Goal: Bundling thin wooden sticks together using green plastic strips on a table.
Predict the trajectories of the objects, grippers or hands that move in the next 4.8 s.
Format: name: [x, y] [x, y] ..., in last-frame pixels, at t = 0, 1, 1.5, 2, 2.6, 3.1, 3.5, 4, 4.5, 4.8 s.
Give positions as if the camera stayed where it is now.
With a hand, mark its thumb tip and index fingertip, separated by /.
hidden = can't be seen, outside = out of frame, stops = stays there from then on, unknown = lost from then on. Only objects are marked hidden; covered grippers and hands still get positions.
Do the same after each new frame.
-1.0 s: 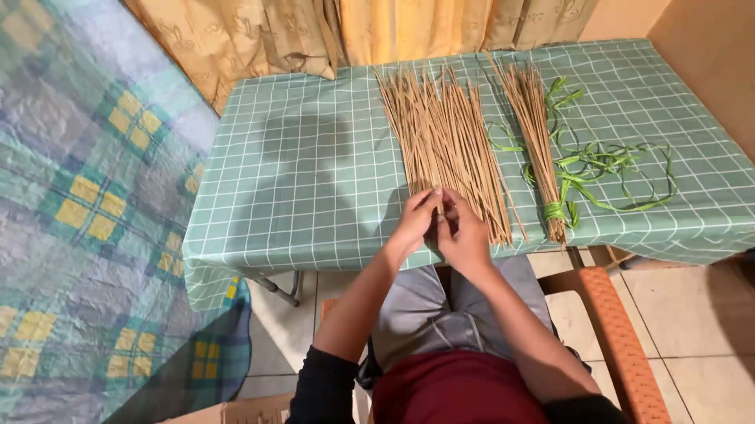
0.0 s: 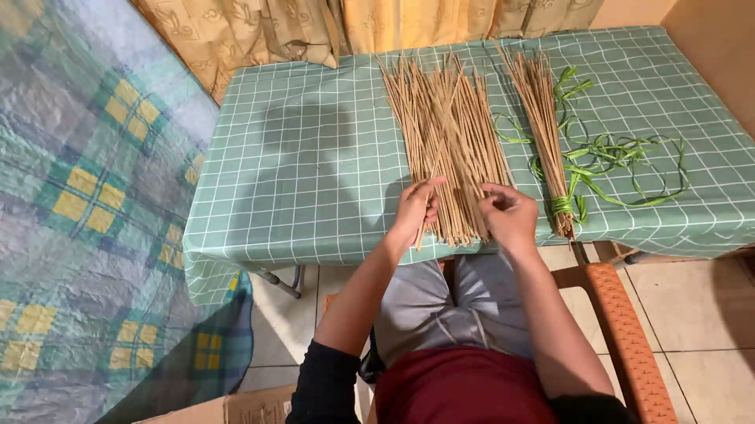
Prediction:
small bunch of thin wooden sticks: [429, 151] [432, 151] [434, 147] [434, 148] [440, 147] [422, 153] [418, 153] [411, 149] [413, 146] [418, 147]
thin wooden stick: hidden hidden [502, 150] [501, 151] [449, 160] hidden hidden hidden hidden hidden
left hand: [430, 182]/[443, 179] [440, 184]/[444, 184] [431, 182]/[441, 179] [430, 179]/[441, 180] [445, 178]/[451, 188] [430, 179]/[434, 191] [426, 178]/[432, 190] [418, 176]/[428, 184] stops
right hand: [484, 204]/[479, 188] [471, 197]/[474, 182] [503, 192]/[504, 189] [500, 200]/[506, 176] [435, 218]/[444, 213] [434, 270]/[447, 251] [431, 274]/[441, 251] [429, 248]/[444, 241] [455, 217]/[465, 198] [472, 212]/[471, 191]

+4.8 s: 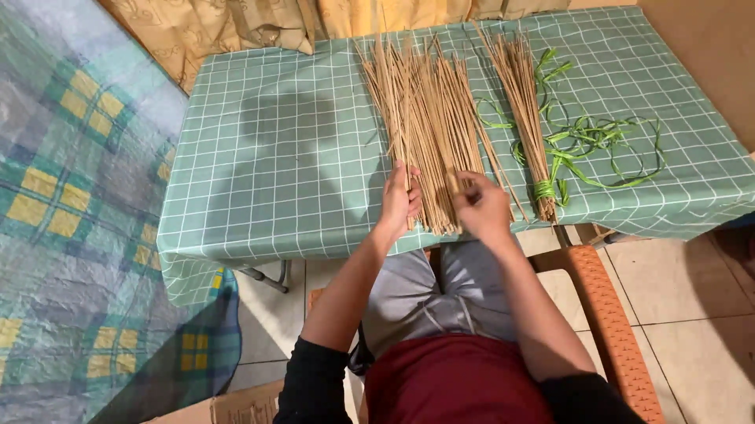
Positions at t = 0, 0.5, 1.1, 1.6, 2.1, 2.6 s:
flat pale wooden stick: [442, 141] [429, 124] [414, 126] [412, 118] stops
thin wooden stick: hidden hidden hidden [444, 144] [464, 137] [467, 137]
left hand: [397, 161]/[417, 174] [407, 159]/[423, 174] [415, 165]/[412, 168] [411, 163]/[419, 175] [410, 160]/[418, 174] [404, 156]/[417, 170]
right hand: [457, 199]/[455, 178] [433, 194]/[432, 176] [435, 193]/[443, 186] [458, 195]/[459, 178] [475, 187]/[476, 170] [473, 185]/[475, 170]

